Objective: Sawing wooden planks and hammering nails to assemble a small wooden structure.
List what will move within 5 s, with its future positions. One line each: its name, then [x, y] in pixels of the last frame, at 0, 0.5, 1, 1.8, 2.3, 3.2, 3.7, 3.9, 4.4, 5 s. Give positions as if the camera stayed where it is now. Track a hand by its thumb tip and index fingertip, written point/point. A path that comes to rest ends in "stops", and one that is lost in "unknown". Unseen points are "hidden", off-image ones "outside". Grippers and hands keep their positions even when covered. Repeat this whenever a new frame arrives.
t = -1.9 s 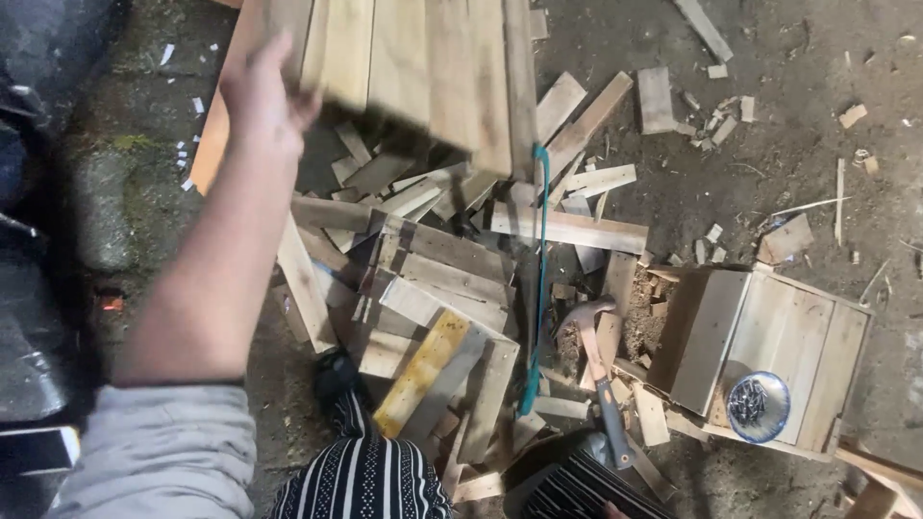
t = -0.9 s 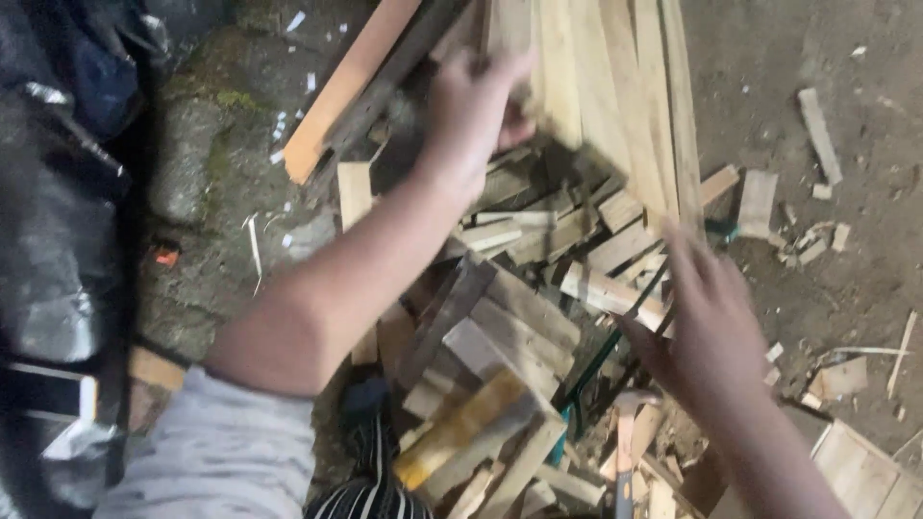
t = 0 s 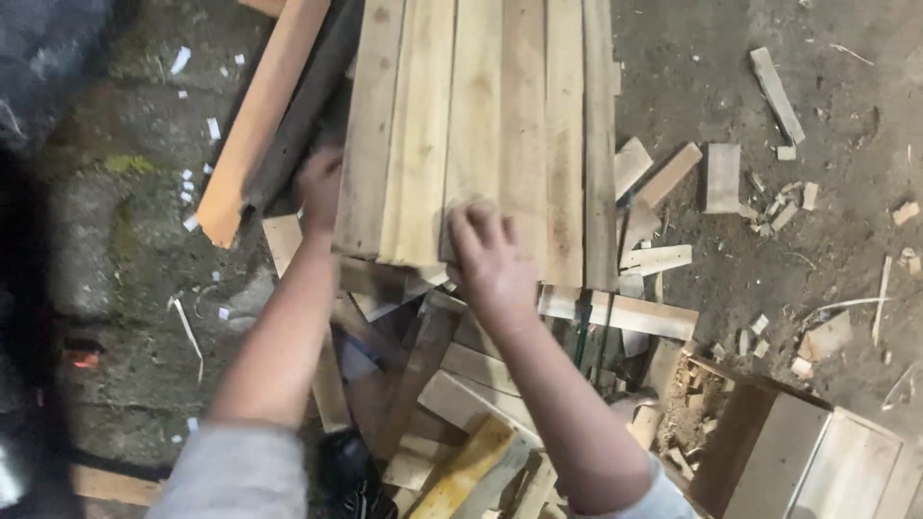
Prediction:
wooden plank panel: [483, 137] [511, 269] stops
dark red sandpaper: hidden [310, 357] outside outside outside outside outside outside outside hidden
claw hammer: [625, 465] [625, 465] [625, 465] [625, 465] [625, 465] [621, 440] [633, 494] outside [592, 452] [708, 501]
pale wooden slat: [534, 490] [534, 490] [534, 490] [545, 495] [547, 496] [549, 506] [536, 490] [534, 476] [539, 478] [547, 499]
left hand: [338, 163]/[334, 154] [252, 482]/[268, 442] outside [517, 491]/[503, 428] [519, 485]/[501, 422] outside/[542, 483] [515, 491]/[538, 460] [507, 482]/[532, 444] stops
right hand: [458, 267]/[457, 211] [635, 468]/[633, 402] outside outside/[567, 494] outside/[570, 494] [611, 485]/[631, 481] outside/[634, 496] outside/[659, 506] [589, 453]/[596, 429] [654, 460]/[659, 482]

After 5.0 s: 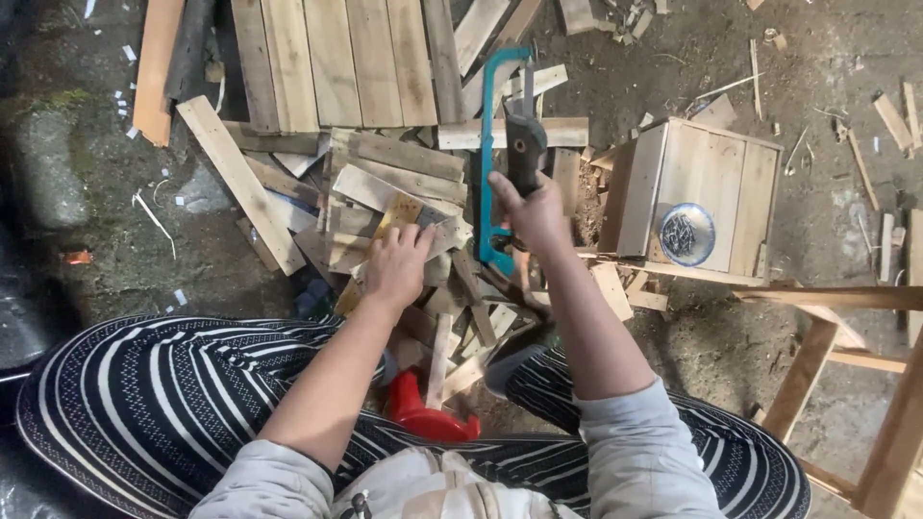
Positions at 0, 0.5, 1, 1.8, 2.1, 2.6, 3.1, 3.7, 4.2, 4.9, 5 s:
claw hammer: [525, 180] [417, 152] [450, 156] [521, 233] [554, 267] [562, 311] [528, 280] [375, 136] [436, 129] [426, 115] [400, 99]
pale wooden slat: [433, 248] [421, 244] [420, 254] [420, 254] [420, 254] [447, 266] [355, 210] [350, 199] [349, 199] [354, 201] [357, 197]
left hand: [413, 261]/[431, 230] [411, 268]/[429, 227] [383, 174]/[380, 170] [363, 176]/[359, 164] [376, 178]/[360, 161] [453, 277]/[447, 244] [381, 218]/[347, 187] [386, 197]/[341, 163] stops
right hand: [491, 175]/[504, 196] [397, 152]/[413, 151] [425, 156]/[437, 172] [544, 244]/[531, 257] [580, 260]/[573, 275] [593, 271]/[584, 289] [524, 246]/[521, 260] [353, 160]/[368, 151] [424, 107]/[428, 138] [394, 76]/[406, 95] [367, 79]/[381, 93]

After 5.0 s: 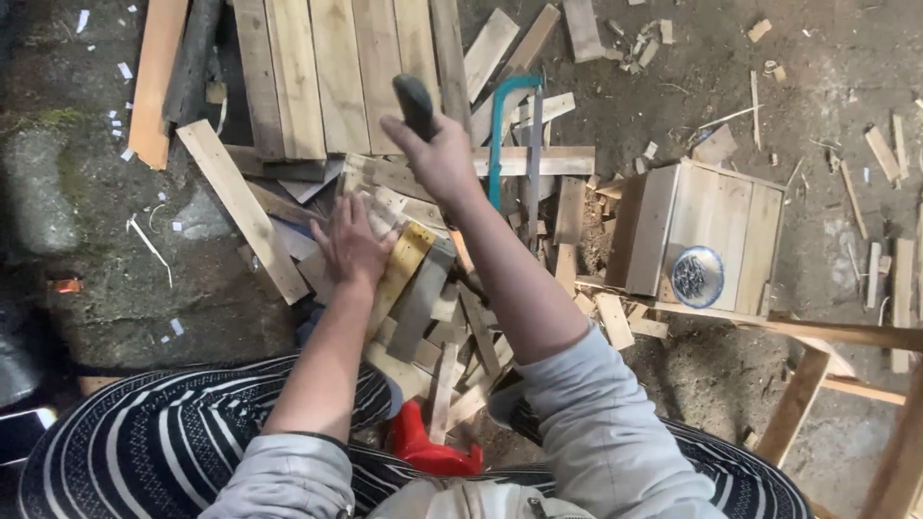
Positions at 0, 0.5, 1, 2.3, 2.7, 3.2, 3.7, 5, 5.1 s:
claw hammer: [436, 159] [437, 169] [578, 279] [316, 89] [379, 104] [518, 253] [579, 350] [573, 441] [567, 439]
pale wooden slat: [369, 231] [365, 230] [364, 232] hidden [341, 242] [354, 237] [373, 235] [375, 254] [374, 257]
left hand: [396, 232]/[356, 193] [397, 193]/[373, 192] [394, 194]/[364, 195] [374, 195]/[349, 174] [400, 201]/[371, 203] [398, 196]/[369, 198] [389, 206]/[361, 192] [372, 258]/[365, 243] [370, 261]/[359, 236]
right hand: [391, 122]/[404, 134] [406, 188]/[420, 196] [547, 277]/[549, 302] [315, 126]/[329, 124] [365, 114]/[382, 141] [508, 201]/[507, 223] [523, 292]/[529, 299] [504, 385]/[501, 373] [509, 382]/[508, 371]

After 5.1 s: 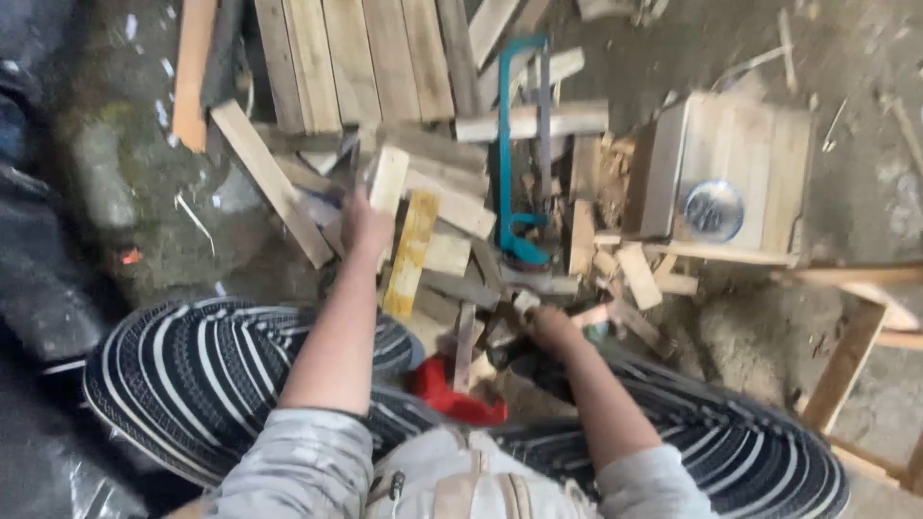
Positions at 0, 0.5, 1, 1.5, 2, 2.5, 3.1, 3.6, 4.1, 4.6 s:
claw hammer: [562, 327] [578, 324] [578, 324] [578, 324] [578, 324] [578, 324] [578, 324] [560, 325] [620, 263] [488, 171]
yellow wooden slat: [411, 254] [412, 256] [411, 244] [428, 254] [427, 252] [425, 233] [424, 231] [420, 224] [430, 224] [432, 226]
grey wooden slat: [461, 288] [466, 298] [498, 288] [504, 283] [504, 284] [503, 283] [489, 279] stops
left hand: [381, 211]/[370, 189] [419, 236]/[386, 212] [428, 252]/[398, 217] [435, 236]/[444, 224] [439, 242]/[443, 224] [457, 234]/[445, 214] [434, 241]/[423, 222] [437, 229]/[403, 195] [441, 243]/[408, 201] [423, 225]/[406, 199]
right hand: [528, 325]/[527, 316] [490, 321]/[499, 301] [520, 284]/[518, 293] [520, 281]/[526, 290] [523, 288]/[525, 292] [526, 286]/[530, 288] [541, 299]/[563, 291] [538, 355]/[533, 326] [617, 276]/[622, 262] [579, 101]/[566, 135]

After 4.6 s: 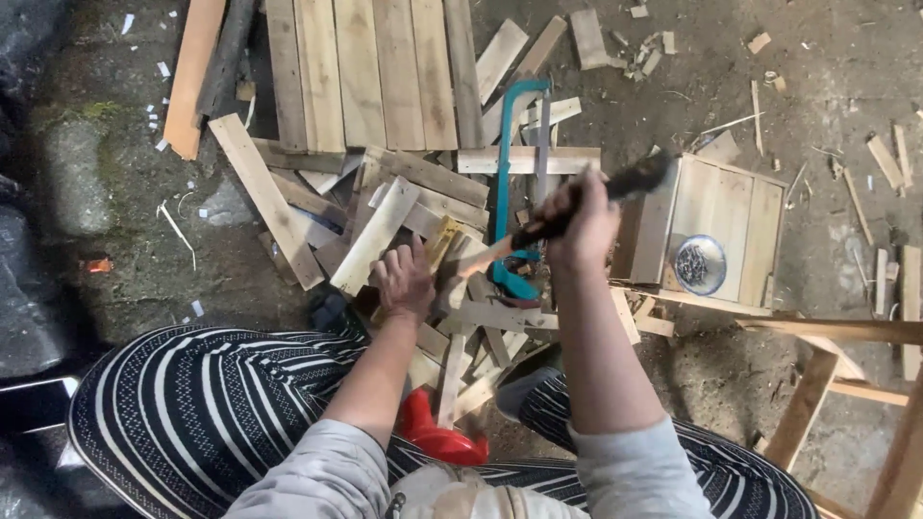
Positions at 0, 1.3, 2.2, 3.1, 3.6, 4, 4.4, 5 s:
claw hammer: [531, 235] [493, 197] [478, 206] [434, 231] [446, 257] [446, 289] [619, 356] [771, 457]
yellow wooden slat: [433, 257] [417, 265] [420, 266] [424, 281] [426, 284] [428, 283] [438, 268] [454, 289]
left hand: [428, 258]/[415, 232] [415, 291]/[404, 319] [416, 292]/[418, 311] [411, 301]/[418, 324] [414, 306]/[422, 332] [427, 308]/[434, 325] [449, 284]/[431, 272] [534, 340]/[538, 340]
right hand: [600, 165]/[584, 194] [590, 79]/[583, 104] [528, 113]/[532, 133] [477, 213]/[484, 222] [474, 250]/[479, 267] [526, 281]/[529, 289] [757, 401]/[799, 427] outside

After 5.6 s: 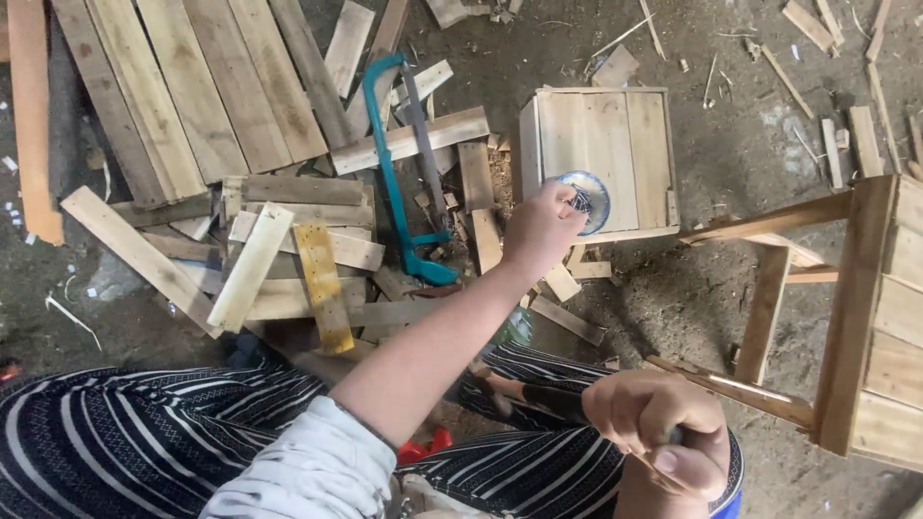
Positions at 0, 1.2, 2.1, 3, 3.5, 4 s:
claw hammer: [562, 401] [508, 348] [471, 312] [477, 353] [499, 357] [444, 282]
pale wooden slat: [251, 267] [359, 256] [328, 256] [279, 249] [334, 248] [340, 248]
left hand: [576, 215]/[566, 191] [350, 263]/[373, 270] [347, 276]/[318, 249] [308, 250]/[272, 232] [355, 253]/[328, 228] [362, 257]/[332, 225]
right hand: [654, 453]/[663, 455] [619, 355]/[675, 353] [501, 291]/[505, 314] [501, 385]/[482, 382] [482, 360]/[493, 330] [424, 309]/[441, 257]

